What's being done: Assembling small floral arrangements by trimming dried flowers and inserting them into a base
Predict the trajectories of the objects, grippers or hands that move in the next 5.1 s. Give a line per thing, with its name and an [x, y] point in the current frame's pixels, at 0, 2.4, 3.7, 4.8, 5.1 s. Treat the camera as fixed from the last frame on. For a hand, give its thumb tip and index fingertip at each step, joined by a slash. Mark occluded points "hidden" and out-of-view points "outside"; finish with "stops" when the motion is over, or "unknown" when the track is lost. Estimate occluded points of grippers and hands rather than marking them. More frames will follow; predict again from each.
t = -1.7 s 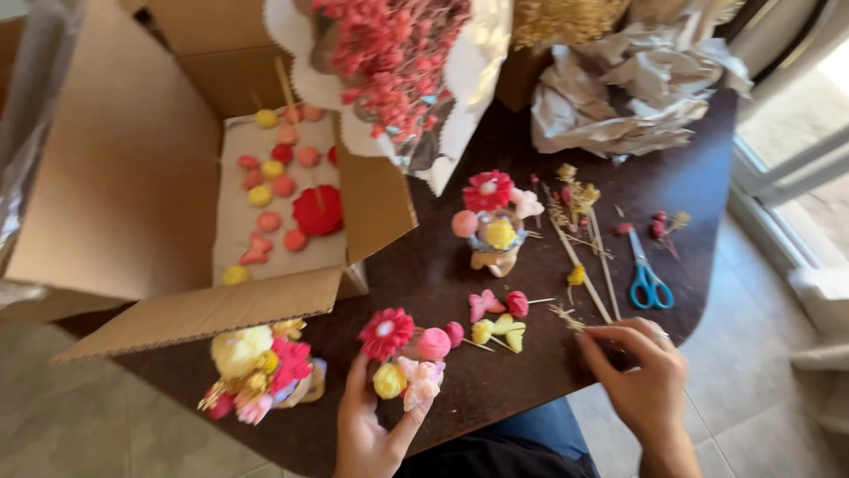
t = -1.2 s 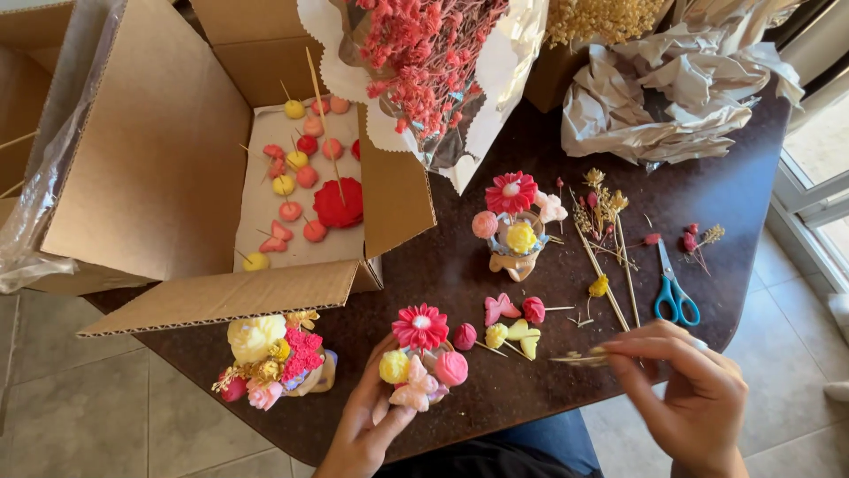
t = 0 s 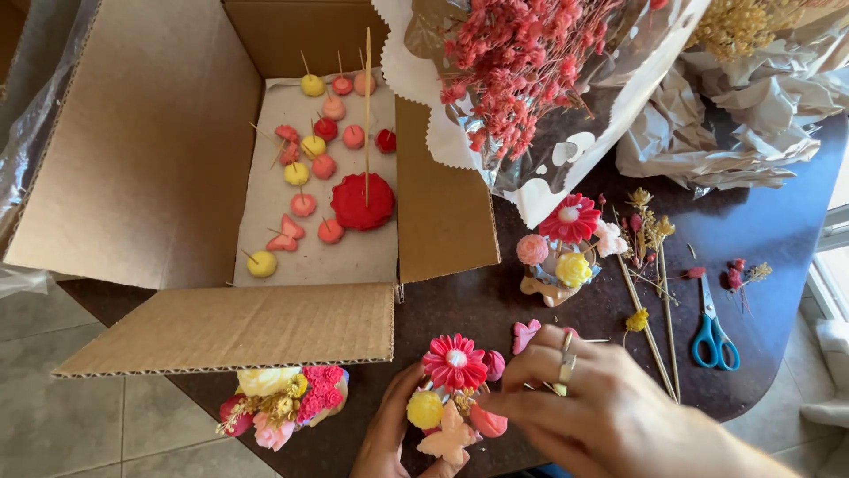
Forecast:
golden dried flower head: hidden [758, 364] [756, 370] [790, 423] [736, 381]
dried stem piece with leaves: hidden [696, 416] [700, 398] hidden hidden
left hand: [460, 454]/[426, 363] outside/[657, 467] [733, 419]/[731, 420] outside/[777, 474] [733, 437]/[719, 433]
right hand: [514, 417]/[483, 402] [777, 403]/[781, 356] [731, 397]/[712, 399] [745, 441]/[736, 438] [701, 395]/[680, 392]

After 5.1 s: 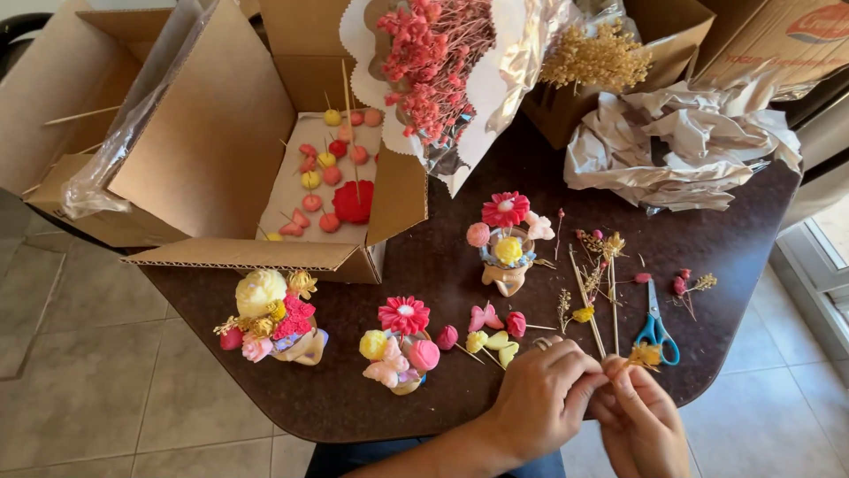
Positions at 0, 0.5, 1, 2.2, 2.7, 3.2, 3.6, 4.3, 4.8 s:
small pot arrangement with red daisy and pink butterfly: [401, 347] [401, 347] [401, 347] [401, 347] [401, 347] [387, 345] [386, 340] [378, 347] [377, 346]
golden dried flower head: [645, 356] [708, 427] [706, 409] [548, 378] [534, 337] stops
dried stem piece with leaves: hidden [608, 376] [636, 362] [602, 296] stops
wooden skewer: [614, 303] [614, 303] [614, 303] [614, 303] [614, 303] [609, 311] [658, 275] [434, 355] [430, 369]
left hand: [604, 373]/[599, 375] [600, 357]/[604, 366] [634, 359]/[642, 344] unknown
right hand: [622, 374]/[605, 372] [682, 448]/[669, 449] [672, 418]/[660, 417] [523, 373]/[538, 359] [659, 356]/[656, 357] [620, 353]/[619, 359] [702, 349]/[703, 333] [440, 384]/[432, 383] [407, 374]/[404, 368]

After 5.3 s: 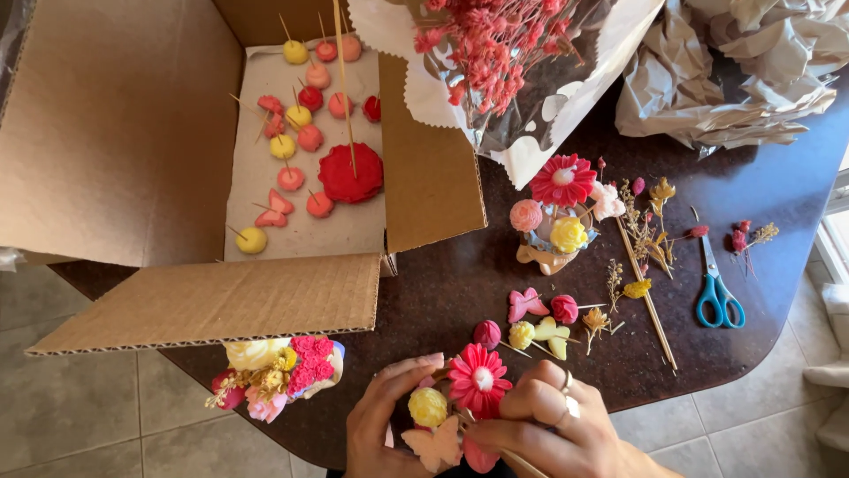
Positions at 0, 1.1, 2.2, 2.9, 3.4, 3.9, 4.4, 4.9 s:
small pot arrangement with red daisy and pink butterfly: [459, 409] [419, 394] [430, 393] [461, 406] [462, 408] [460, 407] [457, 401] [451, 397]
golden dried flower head: [594, 320] [594, 320] [594, 320] [645, 365] [504, 441] [485, 430] [475, 417] [469, 405]
wooden skewer: [520, 459] [685, 296] stops
left hand: [449, 433]/[432, 370] [386, 373]/[399, 362] [392, 395]/[405, 365] [459, 431]/[435, 369] [452, 425]/[434, 368] [450, 414]/[432, 367] [459, 427]/[431, 367] [461, 437]/[430, 362]
right hand: [486, 447]/[475, 433] [735, 306]/[736, 301] [673, 278]/[680, 278] [642, 382]/[662, 363] [503, 459]/[514, 436] [480, 444]/[495, 434] [470, 436]/[483, 426] [481, 418]/[473, 404]

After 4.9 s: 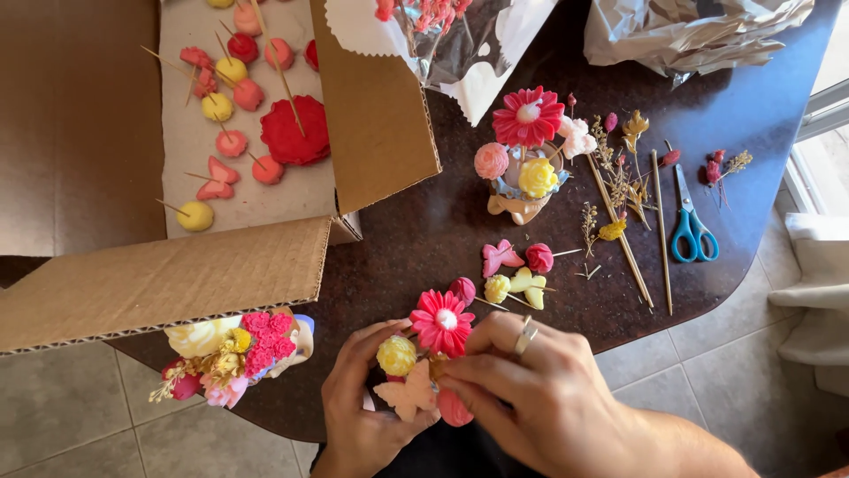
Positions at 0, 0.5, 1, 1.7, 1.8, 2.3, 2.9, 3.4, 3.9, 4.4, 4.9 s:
small pot arrangement with red daisy and pink butterfly: [424, 360] [425, 357] [404, 344] [420, 352] stops
golden dried flower head: [439, 368] [434, 366] [412, 352] [424, 362] [427, 363] [428, 362] [426, 359] stops
yellow flower on a toothpick: [496, 288] [496, 288] [496, 288] [496, 288] [496, 288] [496, 288] [525, 307] [487, 469] [524, 401] [487, 387] [480, 395]
left hand: [438, 398]/[399, 326] [438, 398]/[389, 314] [435, 376]/[385, 334] [435, 392]/[390, 339] [435, 393]/[397, 346] [424, 388]/[401, 340] [409, 412]/[377, 401] outside/[481, 457] [448, 428]/[396, 458] [455, 389]/[373, 340] [448, 382]/[378, 340]
right hand: [452, 381]/[443, 367] [471, 404]/[460, 361] [641, 310]/[637, 303] [544, 320]/[556, 298] [537, 318]/[552, 292] [535, 321]/[539, 319] [550, 331]/[552, 339] outside/[516, 452] [517, 404]/[548, 407] [487, 390]/[508, 391] [481, 396]/[498, 396]

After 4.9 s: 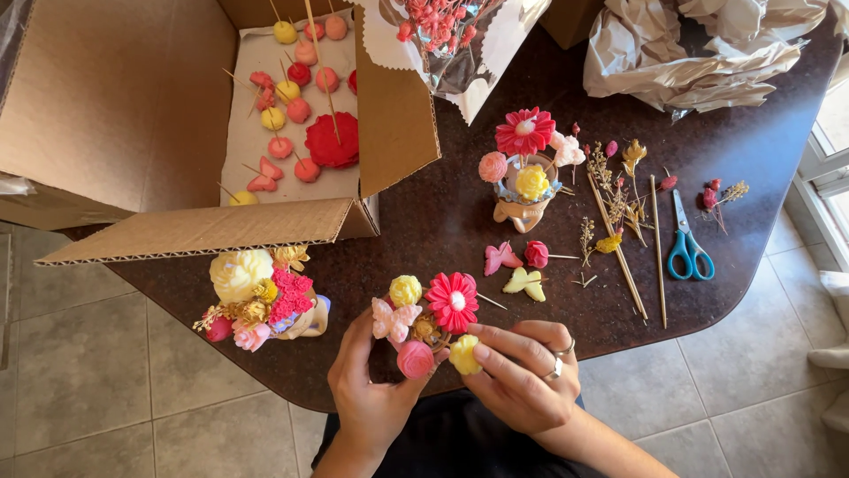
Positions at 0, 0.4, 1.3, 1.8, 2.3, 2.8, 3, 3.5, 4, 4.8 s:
wooden skewer: [658, 251] [658, 251] [653, 233] [697, 297] [550, 343] [503, 367] [512, 373] [656, 246] [646, 266] [646, 266]
yellow flower on a toothpick: [466, 355] [496, 355] [493, 291] [493, 291] [493, 291] [493, 291] [493, 291] [493, 291] [493, 293] [473, 347]
left hand: [443, 354]/[384, 309] [443, 355]/[384, 309] [434, 353]/[370, 310] [441, 351]/[394, 311] [442, 350]/[398, 315] [436, 347]/[399, 311] [439, 349]/[398, 310] [442, 354]/[397, 315] [444, 356]/[397, 316] [452, 360]/[398, 328]
right hand: [467, 355]/[480, 352] [493, 347]/[511, 344] [659, 275]/[664, 279] [656, 303]/[665, 291] [484, 335]/[470, 334] [457, 342]/[447, 336] [453, 344]/[447, 334] [633, 278]/[660, 257] [492, 304]/[499, 284] [468, 368]/[485, 364]

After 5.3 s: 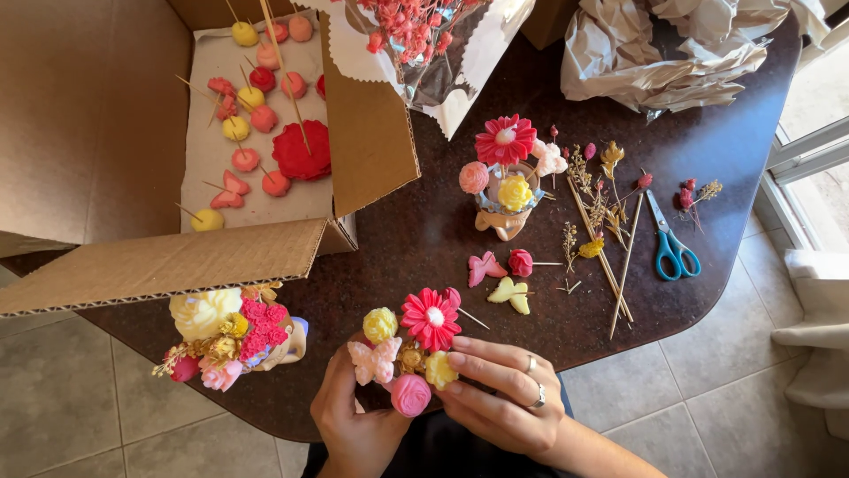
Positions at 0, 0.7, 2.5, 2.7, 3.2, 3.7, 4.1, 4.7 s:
small pot arrangement with red daisy and pink butterfly: [405, 352] [399, 345] [383, 329] [390, 336] [399, 342] [399, 342] [393, 344] [387, 338]
golden dried flower head: [411, 357] [406, 350] [385, 343] [397, 347] [405, 347] [405, 347] hidden hidden
yellow flower on a toothpick: [440, 369] [430, 361] [410, 351] [422, 350] [431, 354] [431, 354] [426, 355] [418, 352]
bushy golden dried sprig: [586, 183] [586, 183] [579, 183] [576, 188] [667, 178] [521, 322] [400, 357] [351, 366]
left hand: [420, 373]/[378, 345] [418, 370]/[372, 331] [357, 313]/[392, 353] [394, 333]/[385, 339] [424, 417]/[344, 303] [354, 400]/[335, 336] [391, 407]/[357, 350] [374, 410]/[329, 339]
right hand: [438, 390]/[451, 386] [572, 305]/[586, 319] [569, 199]/[565, 170] [551, 198]/[570, 175] [700, 179]/[692, 173] [553, 313]/[570, 297] [435, 356]/[452, 335] [361, 390]/[367, 379]

